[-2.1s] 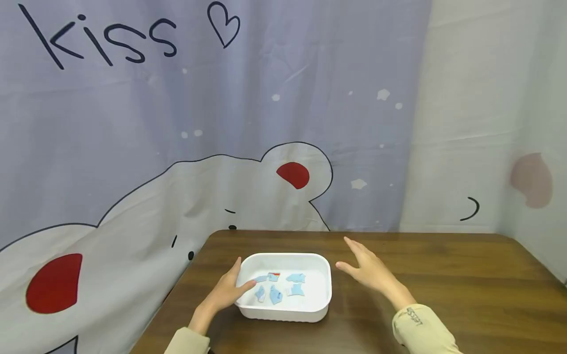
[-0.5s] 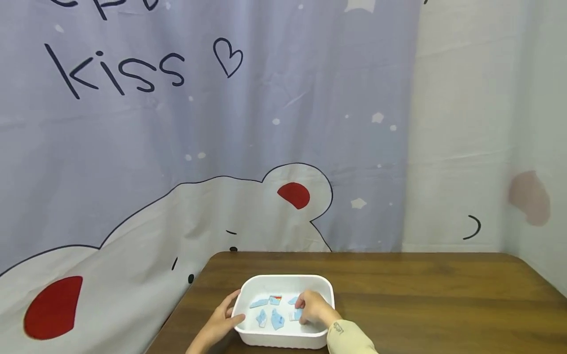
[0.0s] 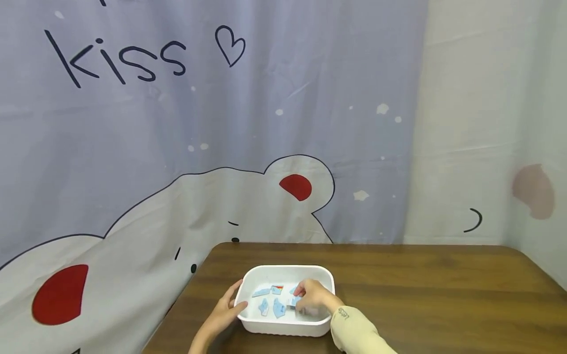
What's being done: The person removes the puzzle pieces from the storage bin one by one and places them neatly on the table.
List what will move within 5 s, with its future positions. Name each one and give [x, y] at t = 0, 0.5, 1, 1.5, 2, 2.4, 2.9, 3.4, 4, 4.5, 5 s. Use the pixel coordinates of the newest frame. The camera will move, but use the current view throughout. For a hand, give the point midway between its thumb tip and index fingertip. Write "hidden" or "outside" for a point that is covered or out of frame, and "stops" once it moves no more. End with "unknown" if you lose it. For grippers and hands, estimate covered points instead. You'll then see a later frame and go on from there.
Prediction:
light blue puzzle piece with white edge: [294, 302] [326, 272] [347, 299] [347, 313] stops
right hand: [296, 300] [323, 275] [346, 299] [348, 313] [346, 311] [339, 275] [290, 277] [277, 293] [277, 302] [275, 306] [275, 307]

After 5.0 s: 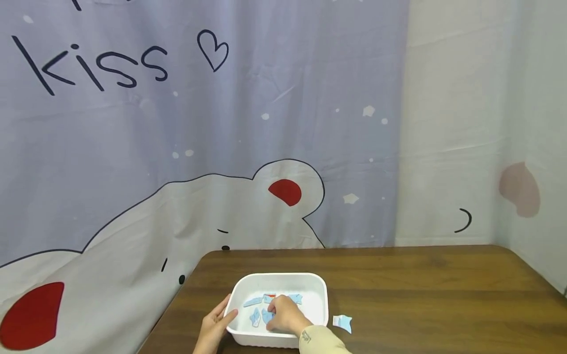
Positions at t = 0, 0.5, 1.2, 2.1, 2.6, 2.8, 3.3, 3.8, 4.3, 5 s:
light blue pointed puzzle piece with dark marks: [268, 317] [269, 311] [287, 276] [349, 294] [359, 311] [361, 317] [361, 320] stops
right hand: [266, 317] [268, 311] [284, 279] [346, 297] [357, 313] [359, 317] [359, 320] [354, 302] [315, 285] [287, 293]

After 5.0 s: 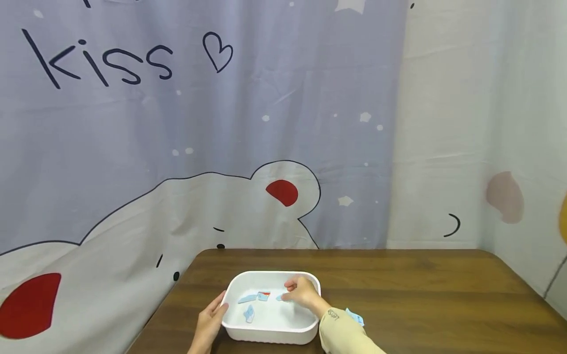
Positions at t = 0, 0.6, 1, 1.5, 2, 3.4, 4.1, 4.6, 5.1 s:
wide light blue jagged puzzle piece: [282, 297] [284, 297] [285, 300] [286, 301] [284, 299] [311, 276] [369, 303] [374, 317] [373, 318]
right hand: [282, 290] [283, 294] [286, 297] [286, 299] [284, 299] [307, 277] [365, 301] [372, 316] [370, 318]

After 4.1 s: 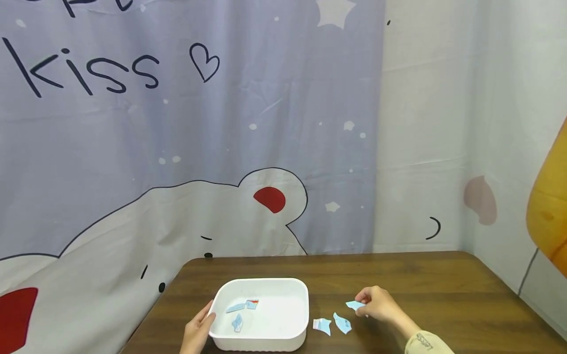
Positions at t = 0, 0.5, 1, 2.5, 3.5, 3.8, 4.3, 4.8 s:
wide light blue jagged puzzle piece: [355, 306] [361, 319] [359, 321] hidden [362, 323] stops
right hand: [352, 304] [359, 319] [357, 320] [297, 290] [242, 313] [236, 318] [236, 323] [234, 325]

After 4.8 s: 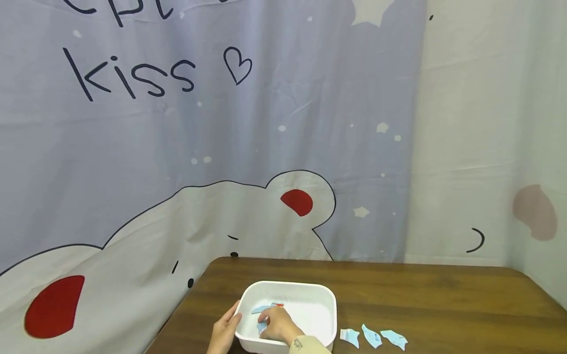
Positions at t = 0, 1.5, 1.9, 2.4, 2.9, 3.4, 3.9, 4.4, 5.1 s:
small light blue and white puzzle piece: [262, 326] [264, 326] [266, 322] [297, 300] [355, 300] [395, 317] [408, 330] stops
right hand: [259, 327] [263, 328] [264, 323] [293, 301] [349, 300] [388, 317] [400, 328] [400, 333] [399, 332]

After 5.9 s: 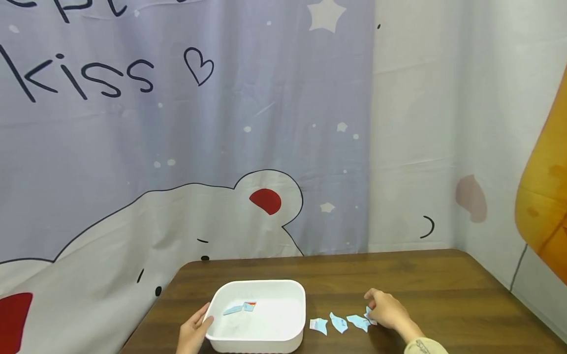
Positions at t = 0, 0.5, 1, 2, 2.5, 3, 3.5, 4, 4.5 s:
light blue puzzle piece with red stripe: [249, 306] [249, 306] [249, 306] [248, 307] [250, 303] [253, 298] [257, 293] [270, 283] [318, 282]
right hand: [360, 304] [322, 291] [277, 282] [245, 304] unknown

